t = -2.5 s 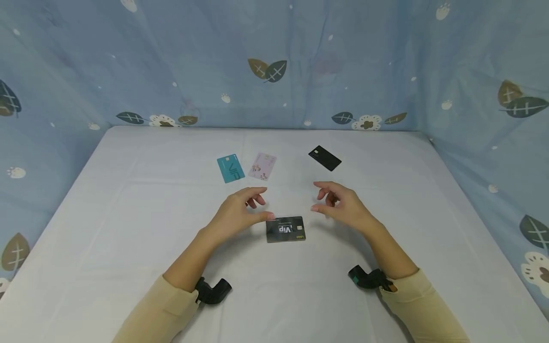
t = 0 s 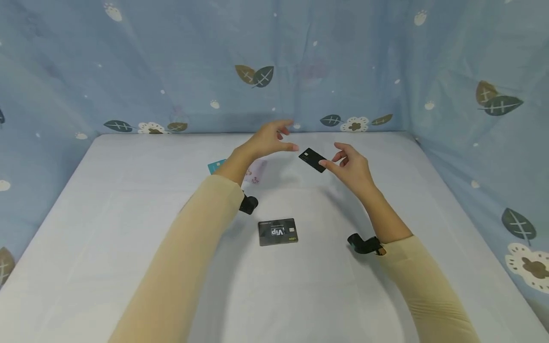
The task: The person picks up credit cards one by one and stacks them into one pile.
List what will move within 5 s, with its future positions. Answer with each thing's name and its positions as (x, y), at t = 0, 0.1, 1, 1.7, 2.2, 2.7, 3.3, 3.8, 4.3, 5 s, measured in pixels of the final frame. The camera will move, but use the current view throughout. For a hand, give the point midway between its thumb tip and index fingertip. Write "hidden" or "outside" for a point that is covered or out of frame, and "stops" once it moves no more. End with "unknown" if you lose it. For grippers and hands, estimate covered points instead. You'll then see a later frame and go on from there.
plain black credit card: (314, 159) (314, 159) (314, 159) (313, 161) (310, 165) (307, 171) (306, 176) (305, 178) stops
left hand: (295, 132) (296, 131) (301, 152) (303, 159) (300, 162) (296, 168) (294, 176) stops
right hand: (327, 151) (328, 150) (323, 159) (317, 164) (316, 166) (313, 173) (313, 178) stops

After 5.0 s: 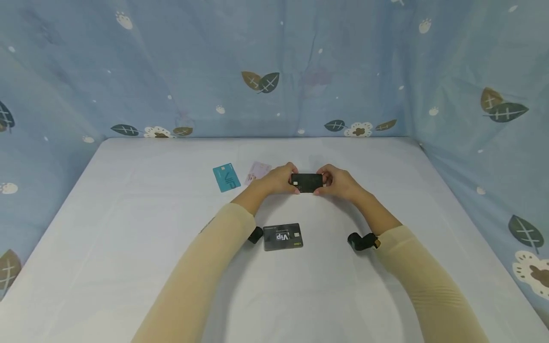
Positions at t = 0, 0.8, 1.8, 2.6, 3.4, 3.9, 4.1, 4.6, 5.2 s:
plain black credit card: (306, 182) (304, 183) (301, 179) (295, 185) (284, 212) (282, 228) (282, 230) stops
left hand: (297, 182) (295, 182) (289, 178) (281, 187) (270, 217) (269, 234) (268, 237) (268, 239) (268, 242)
right hand: (315, 184) (314, 183) (311, 182) (307, 187) (298, 214) (295, 231) (294, 233) (292, 236) (292, 239)

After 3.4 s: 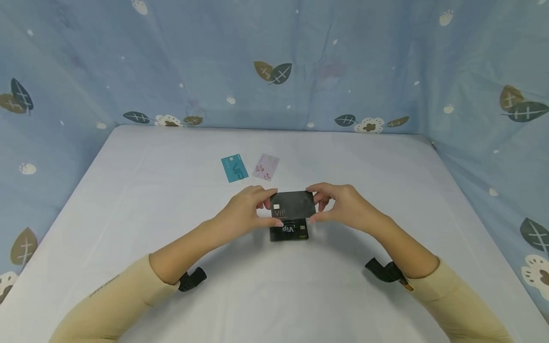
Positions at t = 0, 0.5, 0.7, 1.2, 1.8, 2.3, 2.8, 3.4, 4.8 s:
plain black credit card: (293, 205) (290, 220) (290, 223) (289, 226) stops
left hand: (278, 210) (276, 227) (275, 229) (275, 231) (275, 234) (273, 234) (273, 234) (273, 233) (252, 191)
right hand: (306, 208) (303, 224) (302, 226) (299, 229) (298, 232) (301, 232) (300, 232) (302, 232) (298, 190)

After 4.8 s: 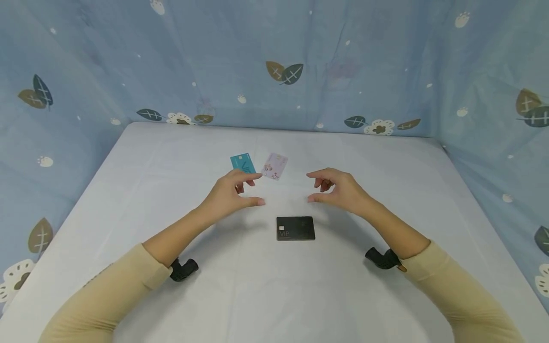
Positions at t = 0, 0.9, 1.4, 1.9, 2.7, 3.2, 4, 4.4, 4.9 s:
left hand: (261, 189) (231, 158) (225, 152) (227, 147) (230, 157) (234, 161) stops
right hand: (307, 190) (292, 166) (276, 158) (262, 156) (252, 160) (249, 170) (243, 171) (246, 170) (248, 171)

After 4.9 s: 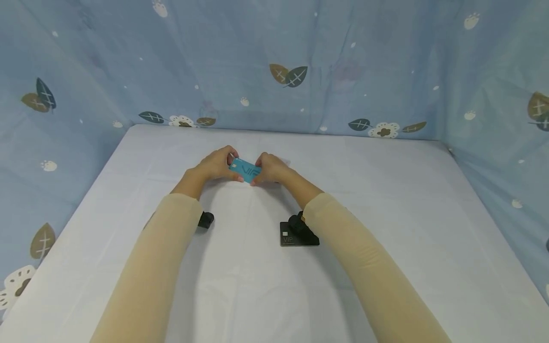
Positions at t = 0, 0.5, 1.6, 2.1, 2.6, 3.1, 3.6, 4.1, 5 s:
teal VIP credit card: (245, 171) (242, 172) (244, 162) (251, 167) (260, 175) (274, 191) (287, 207) (298, 221) (302, 228)
left hand: (236, 168) (230, 170) (230, 162) (235, 168) (244, 179) (256, 196) (269, 212) (281, 226) (286, 233)
right hand: (251, 174) (249, 175) (251, 164) (259, 168) (271, 177) (287, 194) (301, 212) (312, 225) (314, 235)

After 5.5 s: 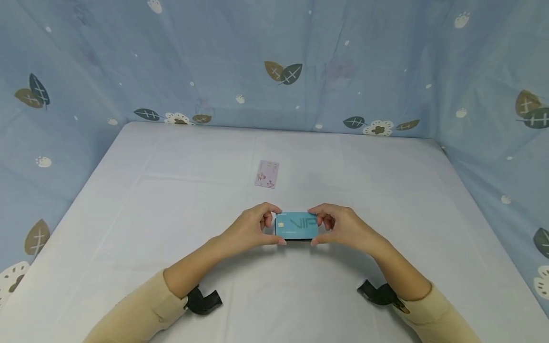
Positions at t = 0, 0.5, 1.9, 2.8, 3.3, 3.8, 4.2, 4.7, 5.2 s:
left hand: (281, 230) (282, 230) (279, 234) (278, 234) (278, 231) (273, 216) (265, 201) (258, 185) (253, 171)
right hand: (308, 231) (307, 231) (305, 233) (306, 233) (305, 229) (306, 219) (305, 207) (301, 189) (285, 178)

